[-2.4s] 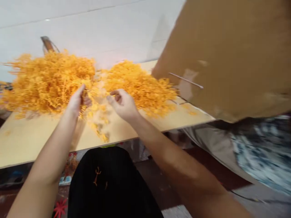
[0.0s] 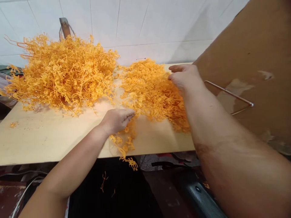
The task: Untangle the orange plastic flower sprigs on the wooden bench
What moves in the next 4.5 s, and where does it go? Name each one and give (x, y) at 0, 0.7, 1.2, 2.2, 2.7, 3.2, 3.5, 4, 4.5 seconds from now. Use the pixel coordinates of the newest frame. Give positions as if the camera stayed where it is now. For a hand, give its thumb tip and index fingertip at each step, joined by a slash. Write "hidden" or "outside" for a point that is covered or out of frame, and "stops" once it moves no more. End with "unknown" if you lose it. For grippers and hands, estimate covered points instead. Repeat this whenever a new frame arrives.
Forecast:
tangled bunch of orange plastic flower sprigs: (124, 139) (129, 140) (127, 144) (127, 137) (128, 137) (126, 124) (123, 122) (121, 140) (115, 143)
orange plastic flower sprig: hidden hidden hidden hidden hidden hidden (137, 98) (145, 91) (176, 77)
left hand: (132, 115)/(131, 119) (134, 116)/(132, 120) (131, 124)/(134, 124) (129, 115)/(130, 117) (133, 107)/(131, 114) (122, 109)/(130, 106) (127, 102)/(132, 103) (135, 104)/(130, 113) (139, 114)/(129, 123)

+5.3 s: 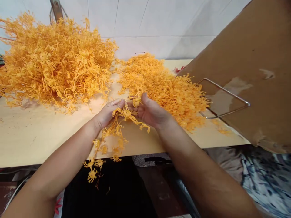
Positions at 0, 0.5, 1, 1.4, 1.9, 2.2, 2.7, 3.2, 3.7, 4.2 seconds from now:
tangled bunch of orange plastic flower sprigs: (111, 134) (113, 137) (109, 137) (110, 136) (107, 133) (105, 127) (116, 126) (117, 125) (126, 129) (126, 129)
orange plastic flower sprig: (136, 101) (143, 89) hidden hidden hidden hidden hidden hidden hidden hidden
left hand: (127, 100)/(121, 110) (134, 103)/(125, 113) (132, 104)/(125, 112) (130, 102)/(125, 110) (114, 90)/(119, 104) (103, 86)/(110, 97) (118, 105)/(122, 98) (122, 107)/(119, 98) (130, 103)/(125, 107) (131, 102)/(127, 101)
right hand: (138, 93)/(131, 103) (142, 79)/(146, 86) unknown

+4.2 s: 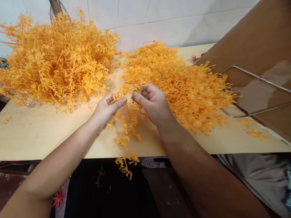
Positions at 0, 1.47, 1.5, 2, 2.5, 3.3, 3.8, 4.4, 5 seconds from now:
tangled bunch of orange plastic flower sprigs: (124, 128) (118, 136) (118, 136) (118, 143) (111, 129) (110, 129) (110, 129) (110, 129) (107, 126)
orange plastic flower sprig: (138, 92) (127, 104) (127, 104) (171, 79) hidden hidden hidden hidden hidden
orange plastic flower sprig: hidden hidden hidden hidden hidden (133, 100) (162, 82) hidden hidden
orange plastic flower sprig: hidden hidden hidden hidden hidden hidden hidden (124, 89) (132, 84)
left hand: (129, 100)/(126, 99) (130, 117)/(126, 110) (129, 117)/(126, 111) (131, 115)/(131, 116) (112, 101)/(113, 100) (116, 97)/(109, 101) (114, 105)/(107, 100) (114, 105)/(108, 99) (107, 98)/(100, 95)
right hand: (131, 92)/(135, 93) (115, 108)/(126, 104) (114, 110)/(125, 106) (159, 79)/(165, 84) (158, 69)/(160, 65) (129, 100)/(130, 100) (155, 74)/(163, 79) (127, 85)/(130, 91) (140, 77)/(141, 86)

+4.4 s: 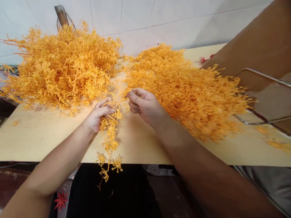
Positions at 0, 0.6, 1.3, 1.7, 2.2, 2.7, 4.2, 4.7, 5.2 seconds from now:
orange plastic flower sprig: (125, 94) (132, 90) hidden hidden hidden hidden hidden hidden hidden
orange plastic flower sprig: hidden hidden hidden (121, 103) (133, 99) hidden hidden hidden hidden
left hand: (115, 111)/(109, 104) (108, 104)/(101, 100) (116, 108)/(110, 106) (116, 103)/(110, 104) (117, 96)/(112, 108) (117, 99)/(110, 110) (109, 93)/(104, 107) (109, 92)/(104, 106) (108, 91)/(105, 105)
right hand: (127, 91)/(131, 96) (140, 84)/(142, 92) (156, 74)/(161, 90) (123, 98)/(121, 104) (124, 95)/(130, 100) unknown

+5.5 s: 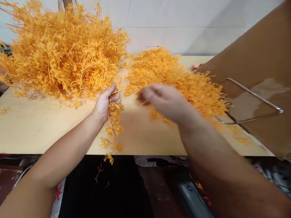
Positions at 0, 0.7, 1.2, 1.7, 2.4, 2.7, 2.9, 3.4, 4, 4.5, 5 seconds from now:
tangled bunch of orange plastic flower sprigs: (114, 124) (107, 123) (110, 124) (113, 122) (108, 125) (113, 118) (109, 122) (110, 121) (113, 124) (109, 119) (115, 122)
orange plastic flower sprig: hidden (116, 129) (168, 117) hidden hidden hidden hidden hidden hidden hidden hidden
left hand: (114, 81)/(111, 95) (109, 84)/(107, 96) (110, 83)/(108, 94) (116, 85)/(117, 92) (116, 87)/(113, 93) (112, 85)/(111, 90) (114, 88)/(115, 92) (119, 89)/(119, 93) (120, 91)/(118, 95) (111, 89)/(112, 92) (114, 88)/(123, 90)
right hand: (138, 90)/(140, 98) (116, 132)/(128, 139) (158, 116)/(170, 130) (148, 92)/(155, 97) (118, 115)/(121, 119) (113, 150)/(113, 160) (125, 107)/(120, 109) (116, 101)/(122, 103) (120, 111)/(123, 116) (121, 124)/(123, 131) (148, 93)/(144, 91)

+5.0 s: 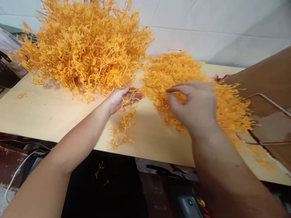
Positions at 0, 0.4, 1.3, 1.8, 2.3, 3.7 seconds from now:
tangled bunch of orange plastic flower sprigs: (125, 121) (122, 121) (122, 119) (111, 118) (116, 119) (116, 124)
left hand: (129, 86)/(138, 90) (128, 86)/(137, 89) (126, 87)/(129, 90) (121, 82)/(120, 88) (133, 87)/(134, 93) (130, 88)/(127, 92)
right hand: (166, 96)/(162, 94) (125, 103)/(128, 99) (131, 104)/(137, 108) (118, 125)/(127, 132) (176, 90)/(181, 92) (128, 124)/(133, 130)

